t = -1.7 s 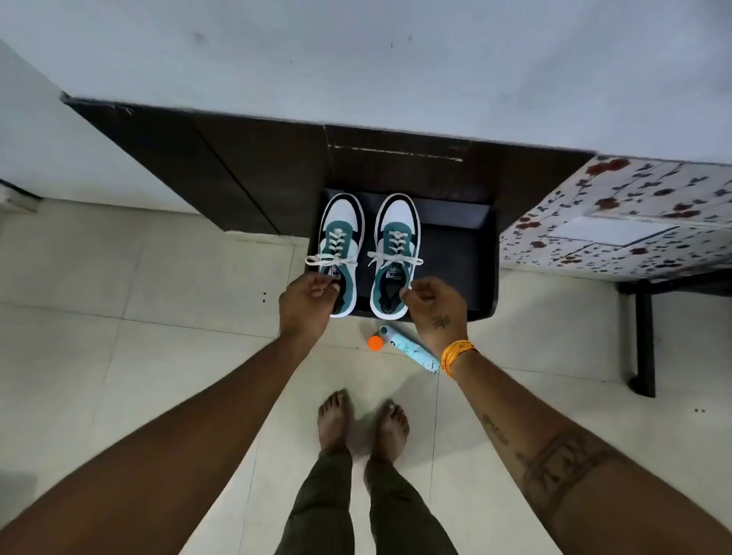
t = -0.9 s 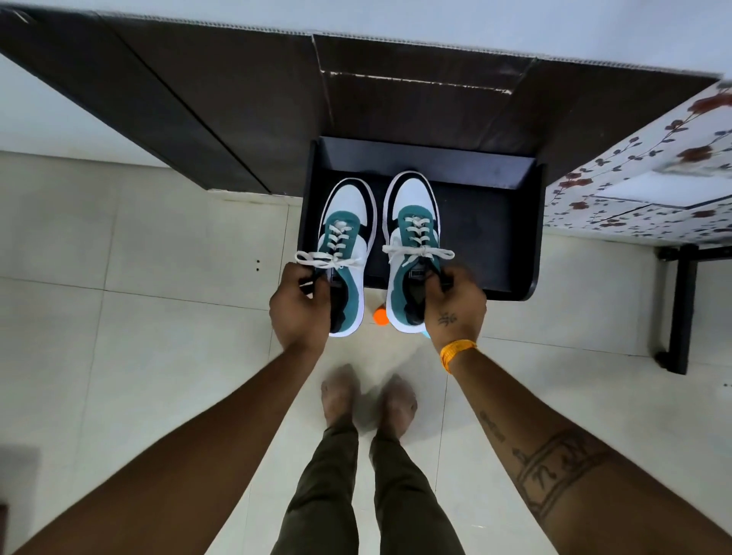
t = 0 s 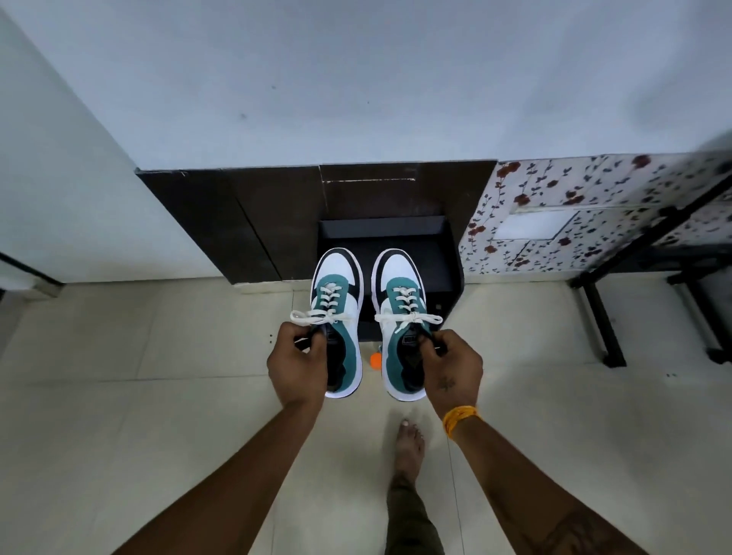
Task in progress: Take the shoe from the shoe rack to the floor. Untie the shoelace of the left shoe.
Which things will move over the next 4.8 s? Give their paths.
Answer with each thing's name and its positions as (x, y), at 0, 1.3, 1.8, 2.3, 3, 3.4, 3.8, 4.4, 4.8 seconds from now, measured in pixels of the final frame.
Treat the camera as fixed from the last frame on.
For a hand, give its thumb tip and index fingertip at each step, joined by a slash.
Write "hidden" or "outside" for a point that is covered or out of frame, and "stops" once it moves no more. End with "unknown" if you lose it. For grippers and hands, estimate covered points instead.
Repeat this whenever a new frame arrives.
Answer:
white and teal sneaker: (335, 320) (357, 472) (355, 447) stops
white and teal sneaker: (401, 322) (406, 479) (406, 448) stops
white shoelace: (324, 314) (353, 478) (354, 456) (355, 456) (354, 456) (354, 453) (355, 452) (355, 458) (356, 459)
left hand: (319, 334)/(313, 336) (349, 488)/(346, 490) (350, 465)/(347, 466) (354, 467)/(348, 466) (349, 457)/(350, 453) (334, 456)/(336, 448) (338, 455)/(341, 454) (344, 470)/(348, 469) (350, 463)/(353, 458)
right hand: (425, 339)/(426, 346) (418, 497)/(419, 501) (415, 466)/(416, 469) (389, 469)/(388, 471) (361, 459)/(361, 457) (372, 459)/(372, 450) (375, 457)/(378, 457) (371, 447)/(370, 442) (360, 460)/(358, 456)

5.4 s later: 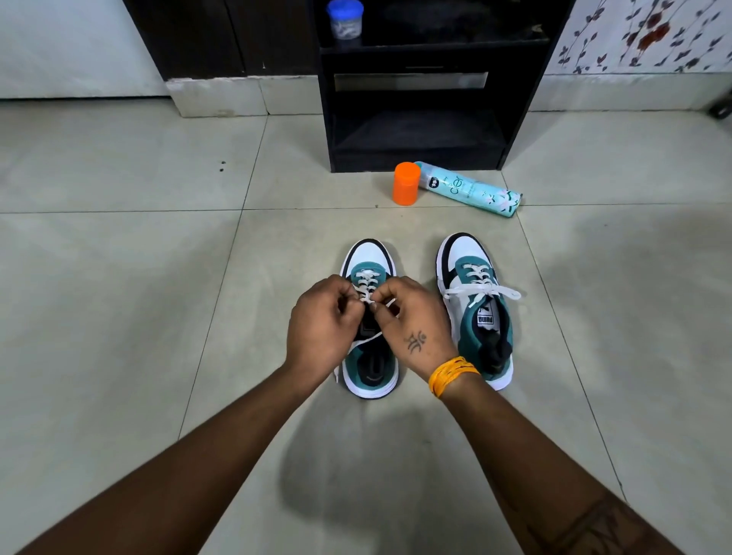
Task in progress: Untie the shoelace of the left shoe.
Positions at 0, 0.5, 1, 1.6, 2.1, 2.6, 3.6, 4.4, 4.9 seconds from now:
left hand: (352, 303)/(355, 305) (349, 302)/(354, 300) (357, 303)/(358, 298) (359, 296)/(358, 296) (299, 318)/(315, 314) (361, 312)/(344, 322) (337, 290)/(342, 290) (346, 303)/(350, 294) (353, 298)/(353, 297)
right hand: (377, 306)/(375, 304) (388, 305)/(386, 301) (380, 305)/(378, 294) (373, 307)/(377, 295) (428, 289)/(409, 310) (373, 316)/(390, 320) (383, 320)/(396, 331) stops

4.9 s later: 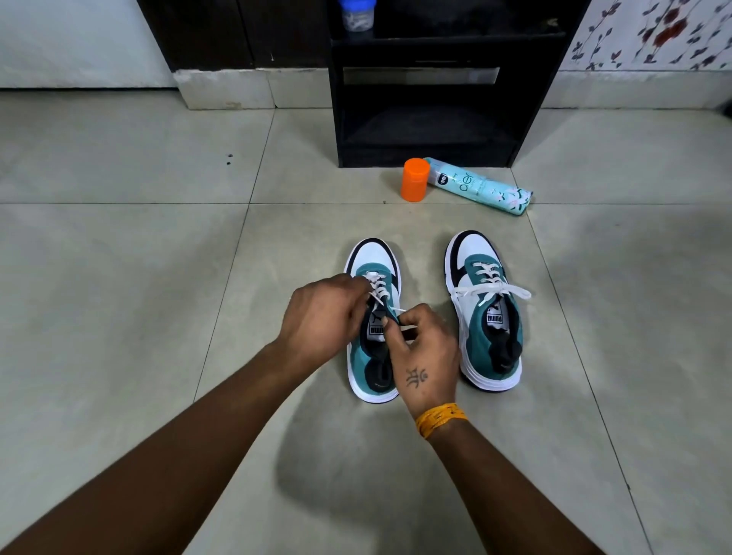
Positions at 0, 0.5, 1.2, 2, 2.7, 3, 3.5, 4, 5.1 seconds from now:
left hand: (362, 294)/(362, 293) (361, 311)/(338, 309) (356, 320)/(347, 331) (356, 321)/(349, 325) (356, 321)/(348, 326) (356, 321)/(350, 326) (357, 321)/(350, 327) (351, 323)/(344, 329) (349, 303)/(357, 289)
right hand: (390, 318)/(402, 329) (388, 318)/(399, 330) (396, 298)/(390, 298) (406, 292)/(407, 297) (393, 300)/(384, 284) (412, 295)/(411, 291) (419, 295)/(418, 294) (388, 316)/(402, 325) (391, 322)/(399, 326)

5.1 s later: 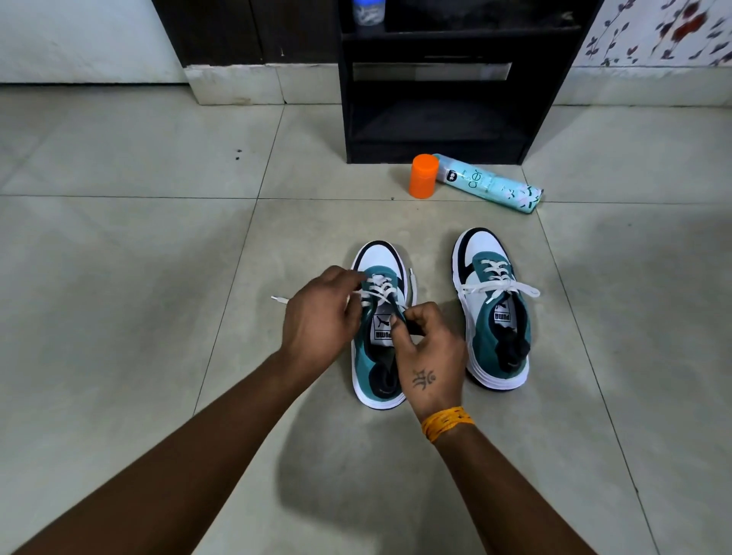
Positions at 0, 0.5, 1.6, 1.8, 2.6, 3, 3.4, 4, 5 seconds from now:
left hand: (355, 298)/(363, 284) (341, 295)/(352, 277) (359, 297)/(368, 289) (326, 286)/(335, 284) (346, 281)/(339, 268) (365, 324)/(352, 322) (355, 319)/(350, 323) stops
right hand: (397, 318)/(405, 322) (393, 320)/(400, 323) (394, 321)/(401, 323) (394, 321)/(402, 324) (391, 320)/(400, 326) (398, 303)/(390, 292) (402, 290)/(401, 299) (413, 290)/(408, 286) (406, 293)/(407, 286)

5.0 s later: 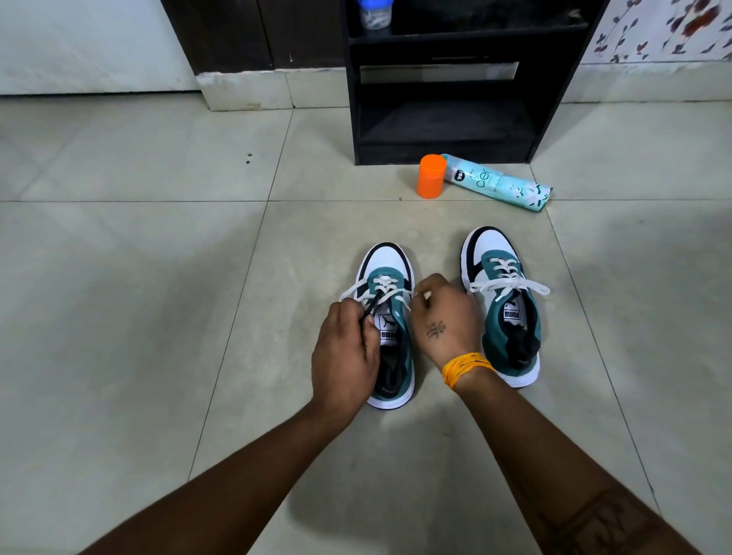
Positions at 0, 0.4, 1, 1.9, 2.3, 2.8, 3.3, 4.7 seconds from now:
white shoelace: (387, 291) (389, 292) (384, 289) (392, 285) (379, 286) (376, 284) stops
left hand: (367, 318)/(361, 323) (367, 317)/(361, 322) (367, 318)/(361, 323) (374, 301)/(387, 290) (357, 281)/(361, 282) (352, 276)/(355, 277) (340, 274)/(342, 274) (344, 271)/(350, 273)
right hand: (415, 291)/(416, 284) (427, 286)/(425, 285) (402, 293)/(395, 279) (391, 319)/(400, 311) (400, 315)/(404, 310) stops

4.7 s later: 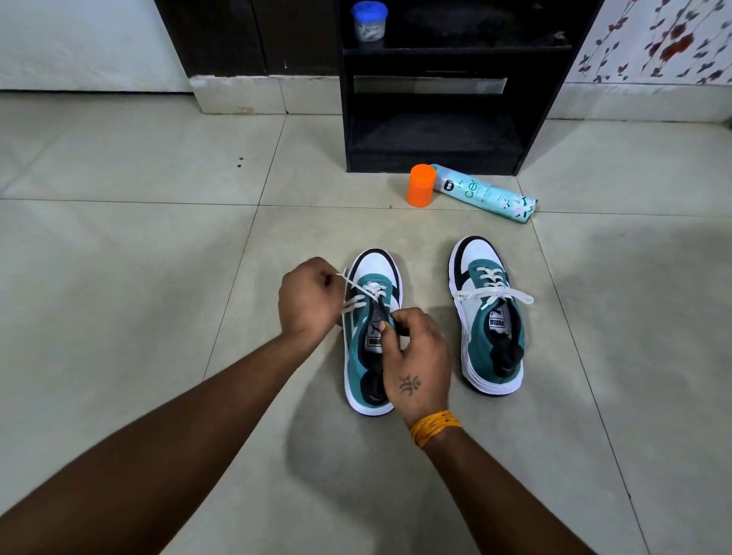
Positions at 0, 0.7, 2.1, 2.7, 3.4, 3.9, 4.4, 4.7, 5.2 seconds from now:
left hand: (333, 277)/(339, 279) (331, 284)/(310, 278) (354, 326)/(348, 330) (355, 327)/(349, 330) (357, 327)/(350, 331) (356, 327)/(350, 331) (356, 327)/(350, 332) (357, 328)/(350, 332) (359, 298)/(357, 301)
right hand: (388, 324)/(392, 321) (387, 317)/(392, 322) (398, 293)/(390, 271) (389, 295)/(383, 282) (420, 282)/(420, 272) (410, 283)/(409, 271) (407, 286)/(404, 274) (415, 286)/(418, 282) (376, 326)/(386, 309)

